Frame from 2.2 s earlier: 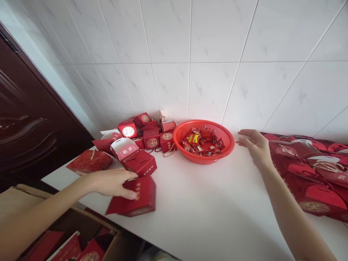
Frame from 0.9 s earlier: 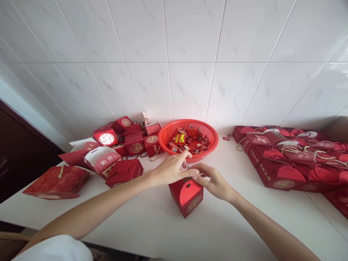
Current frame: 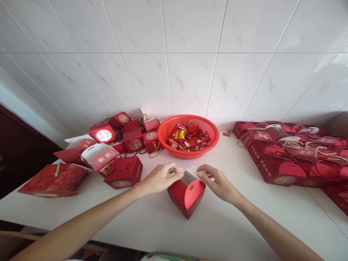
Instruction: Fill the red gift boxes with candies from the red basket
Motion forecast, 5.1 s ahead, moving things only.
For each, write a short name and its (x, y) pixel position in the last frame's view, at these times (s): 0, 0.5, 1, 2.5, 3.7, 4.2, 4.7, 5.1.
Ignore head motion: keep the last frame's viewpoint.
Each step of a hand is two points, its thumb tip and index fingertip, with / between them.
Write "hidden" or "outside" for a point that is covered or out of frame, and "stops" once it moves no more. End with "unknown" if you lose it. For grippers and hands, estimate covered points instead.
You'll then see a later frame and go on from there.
red gift box with rounded flaps: (186, 194) (187, 196) (188, 188) (190, 174) stops
handful of wrapped candies: hidden hidden hidden (194, 138) (192, 129) (195, 130) (193, 132) (199, 134)
left hand: (184, 173)/(175, 178) (179, 201)/(185, 177) unknown
right hand: (196, 172)/(196, 176) (197, 185)/(194, 172) (204, 203)/(195, 168) (198, 131)/(197, 132) (195, 132)/(196, 127) (198, 129)/(202, 131) (197, 129)/(199, 132) (199, 132)/(200, 127)

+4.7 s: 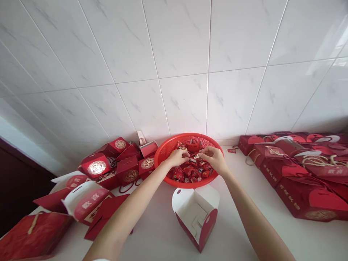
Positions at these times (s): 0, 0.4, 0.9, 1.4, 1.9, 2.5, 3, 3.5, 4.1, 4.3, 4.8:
red gift box with rounded flaps: (196, 216) (196, 216) (196, 216) (196, 216) (196, 216) (196, 216) (196, 216) (196, 216) (198, 224) stops
handful of wrapped candies: (195, 154) (201, 156) (200, 153) (205, 152) (209, 153) (207, 152) (207, 150) (209, 168) (196, 202) (192, 227) (192, 227)
left hand: (188, 159)/(190, 159) (189, 176)/(193, 163) (192, 159)/(195, 147) (202, 157)/(203, 149) (195, 178)/(199, 175) (198, 159)/(199, 151) (198, 151)/(195, 144) (193, 182)/(196, 167) (182, 222)/(188, 196) (178, 227)/(187, 196) (178, 228)/(185, 200)
right hand: (198, 154)/(201, 155) (200, 156)/(201, 149) (202, 151)/(202, 150) (205, 147)/(208, 144) (206, 147)/(210, 143) (208, 144)/(211, 143) (211, 145)/(213, 144) (209, 156)/(208, 149) (198, 197)/(191, 192) (192, 192)/(187, 189) (195, 204)/(182, 205)

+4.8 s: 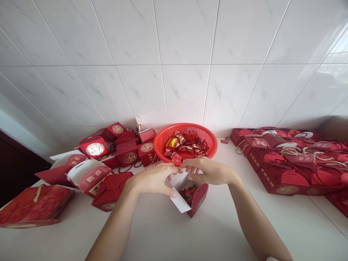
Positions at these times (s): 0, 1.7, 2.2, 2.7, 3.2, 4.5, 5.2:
red gift box with rounded flaps: (191, 195) (197, 203) (200, 203) (201, 204) (196, 193) (336, 206) (335, 206)
left hand: (175, 196)/(181, 177) (183, 190)/(190, 174) (199, 197)/(206, 183) (199, 201)/(200, 190) (194, 187)/(192, 187) (195, 198)/(197, 187) (165, 180)/(172, 172)
right hand: (191, 177)/(180, 177) (209, 210)/(208, 204) (210, 202)/(212, 191) (210, 200)/(212, 189) (189, 204)/(196, 188) (337, 195)/(346, 196) unknown

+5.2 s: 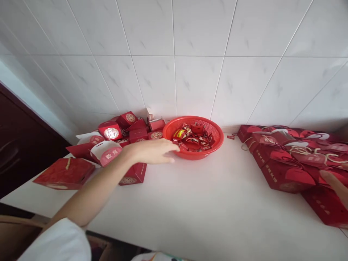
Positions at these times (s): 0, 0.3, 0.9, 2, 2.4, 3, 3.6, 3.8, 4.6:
red gift box with gold emblem: (134, 173) (131, 169) (185, 179) (201, 169) (208, 171) (215, 155) (216, 149) (216, 155) (219, 143)
left hand: (173, 161)/(179, 156) (124, 173)/(140, 149) (168, 179)/(199, 164) (198, 181)/(202, 147) (201, 185)/(209, 149) (206, 171)/(210, 136) (192, 143)/(190, 123) (191, 134)/(198, 138) (199, 146)/(204, 133)

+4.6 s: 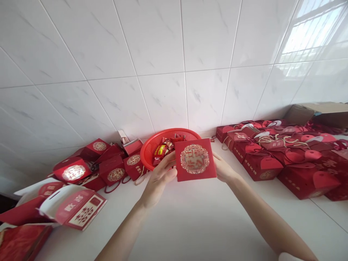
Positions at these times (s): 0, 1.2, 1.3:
left hand: (177, 168)/(180, 150) (166, 164)/(175, 163) (168, 170)/(180, 172)

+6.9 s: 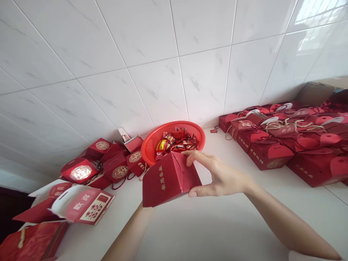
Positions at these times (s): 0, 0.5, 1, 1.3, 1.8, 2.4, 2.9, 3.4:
red gift box with gold emblem: (170, 179) (176, 186) (181, 192) (184, 192) (185, 192) (187, 190) (190, 189) (185, 196)
right hand: (189, 198)/(191, 171) (196, 187)/(189, 158) (186, 199)/(179, 189) (183, 189)/(179, 183) (190, 199)/(184, 177) (198, 212)/(195, 177) (200, 209)/(192, 175) (185, 194)/(186, 182)

